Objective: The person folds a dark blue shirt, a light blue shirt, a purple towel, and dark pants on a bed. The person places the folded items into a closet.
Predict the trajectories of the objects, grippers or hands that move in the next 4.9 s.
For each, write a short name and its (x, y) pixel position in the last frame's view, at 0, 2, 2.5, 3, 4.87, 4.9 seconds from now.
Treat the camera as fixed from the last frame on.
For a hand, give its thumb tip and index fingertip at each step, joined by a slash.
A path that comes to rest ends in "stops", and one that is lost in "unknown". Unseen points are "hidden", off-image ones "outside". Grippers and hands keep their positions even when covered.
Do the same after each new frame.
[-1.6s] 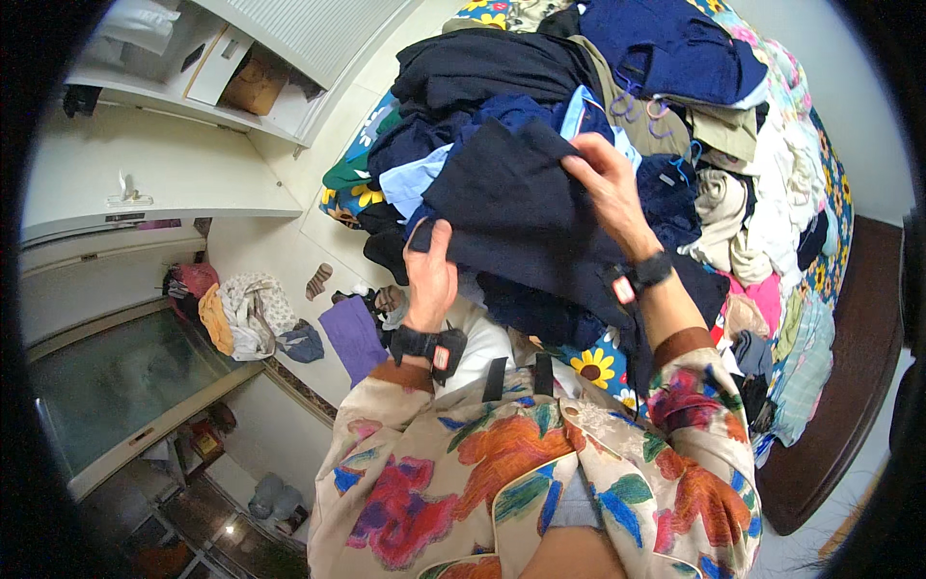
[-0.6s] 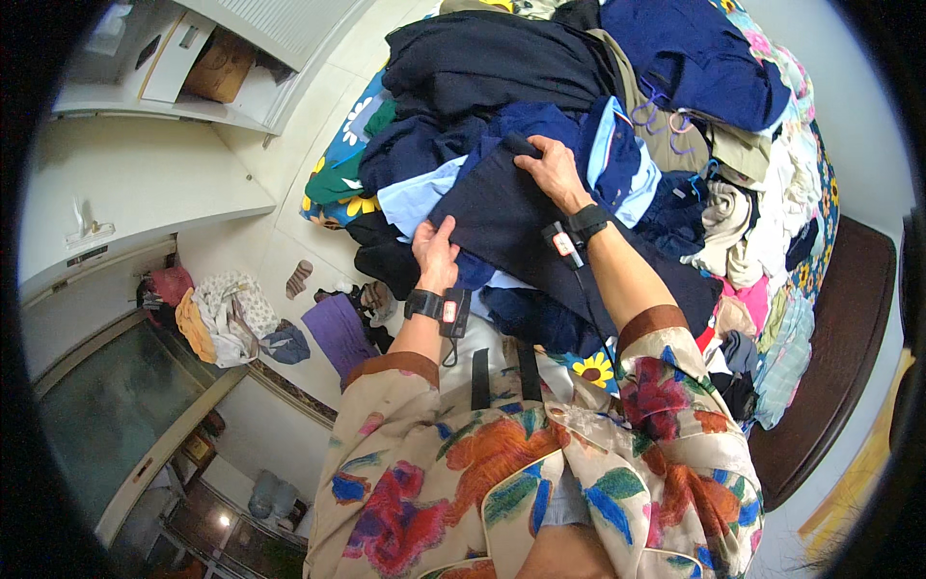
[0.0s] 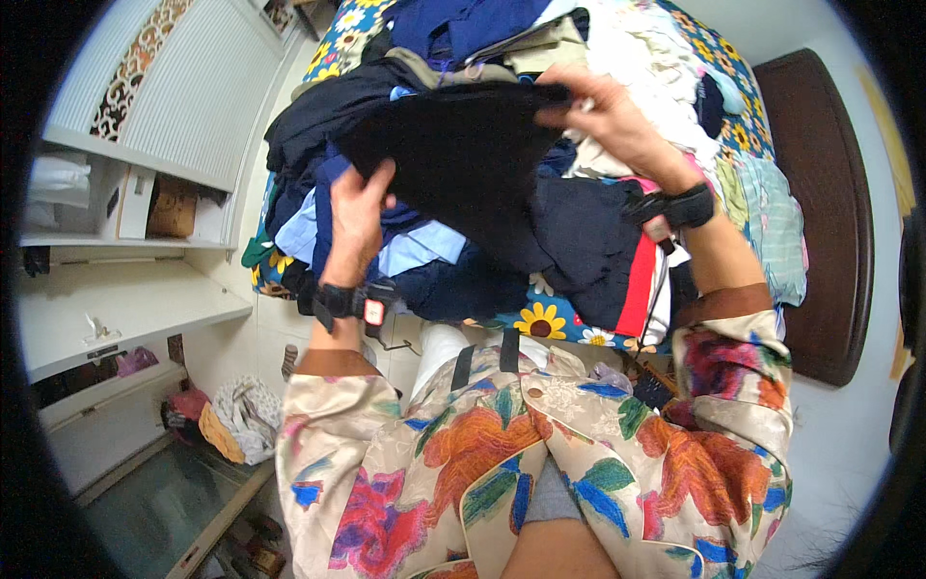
dark navy pants: (492, 181) (794, 239) (654, 395) (494, 358) (503, 301) (502, 303)

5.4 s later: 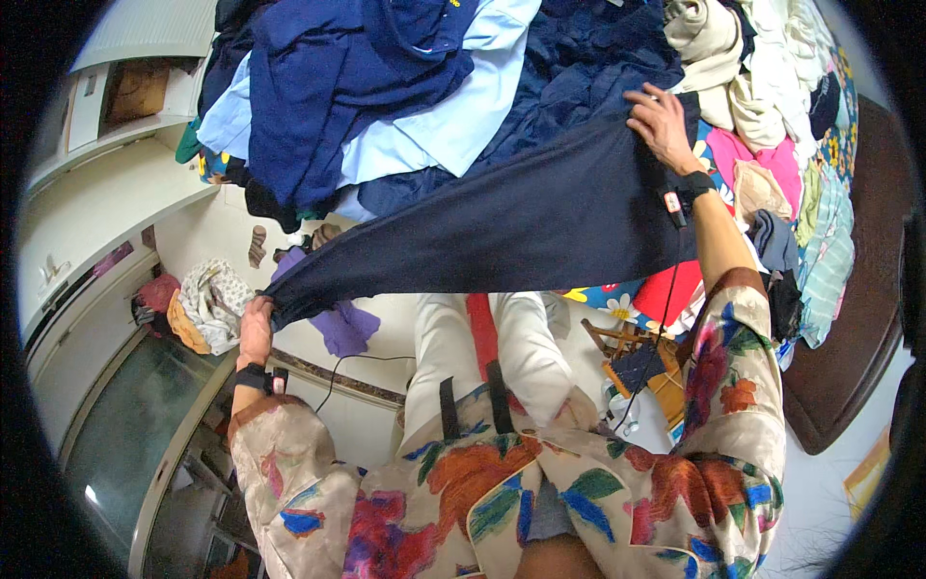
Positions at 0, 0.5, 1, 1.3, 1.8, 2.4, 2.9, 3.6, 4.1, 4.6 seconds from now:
dark navy pants: (492, 224) (493, 225) (439, 172) (448, 41) (474, 55) (502, 57) (464, 79) (450, 68) (446, 69) (428, 65)
left hand: (265, 313)/(269, 307) (252, 335)/(252, 314) (72, 232)/(72, 201) unknown
right hand: (631, 123)/(636, 119) (655, 146)/(661, 142) (753, 178)/(757, 183) (701, 109)/(719, 86) (621, 246)/(606, 247) (647, 217)/(648, 207) (599, 251)/(603, 252) (623, 280)/(614, 284) (656, 220)/(655, 217) (646, 30)/(642, 29)

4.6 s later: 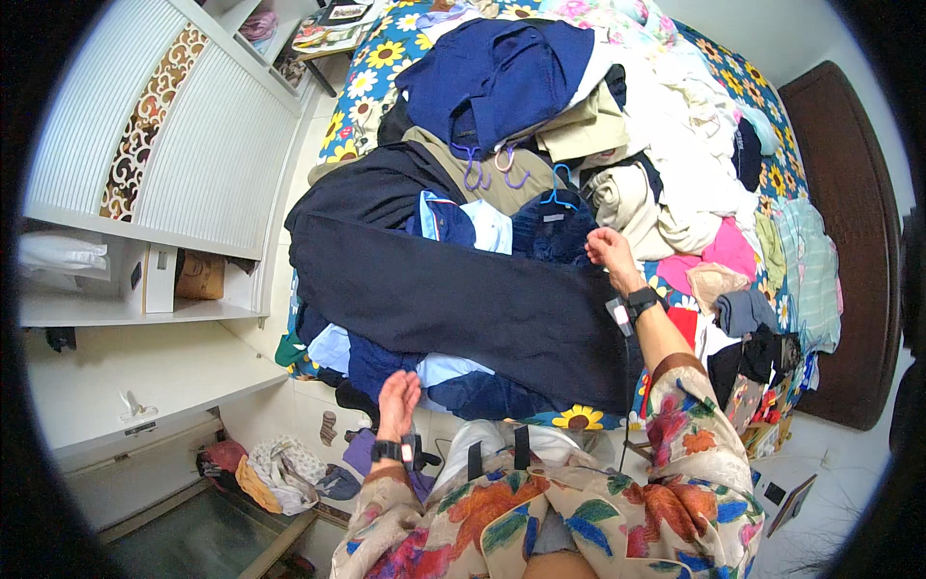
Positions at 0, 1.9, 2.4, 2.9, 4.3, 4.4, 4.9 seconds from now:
dark blue patterned shirt on a blue hanger: (550, 236) (895, 331) (286, 539) (124, 424) (118, 430) (112, 427) (119, 473)
left hand: (401, 379)/(403, 373) (316, 367)/(317, 357) (197, 499)/(192, 487) (147, 562)/(133, 535) (102, 489)/(91, 475) (110, 487)/(99, 469) (135, 522)/(131, 506)

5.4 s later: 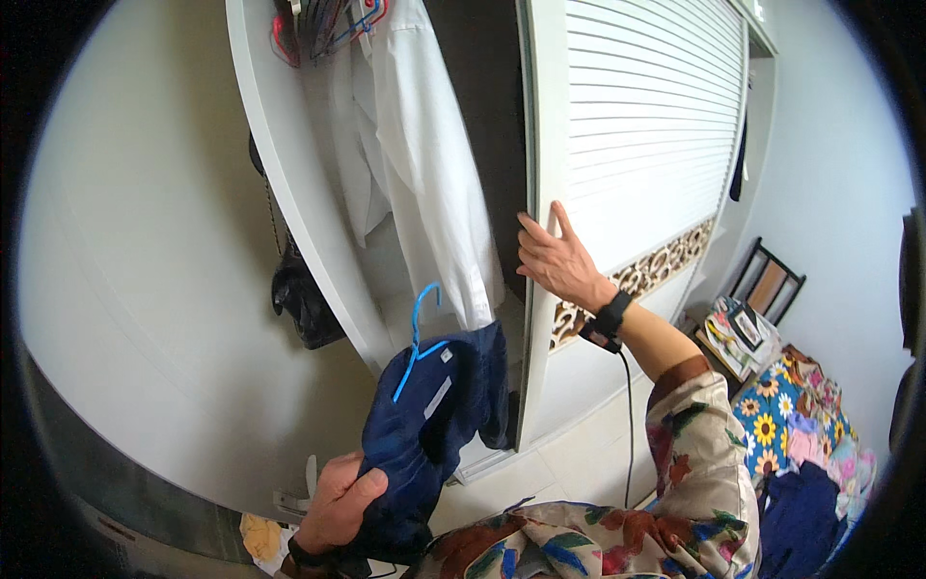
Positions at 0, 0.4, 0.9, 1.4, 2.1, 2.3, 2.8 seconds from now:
dark blue patterned shirt on a blue hanger: (427, 434) (417, 412) (413, 405) (443, 356) (419, 394) (413, 414) (459, 344)
white louvered sliding closet door: (637, 166) (647, 189) (663, 176) (638, 213) stops
left hand: (375, 474)/(393, 473) (367, 439)/(395, 429) (370, 398)/(386, 428) (393, 302)/(414, 334) (442, 331)/(452, 345) (450, 322)/(457, 329) (338, 491)/(344, 486)
right hand: (520, 275)/(523, 255) (541, 287)/(543, 276) (571, 278)/(574, 270) (546, 310)/(542, 292) (455, 407)/(469, 401) (458, 380)/(476, 384) (570, 115)/(564, 106)

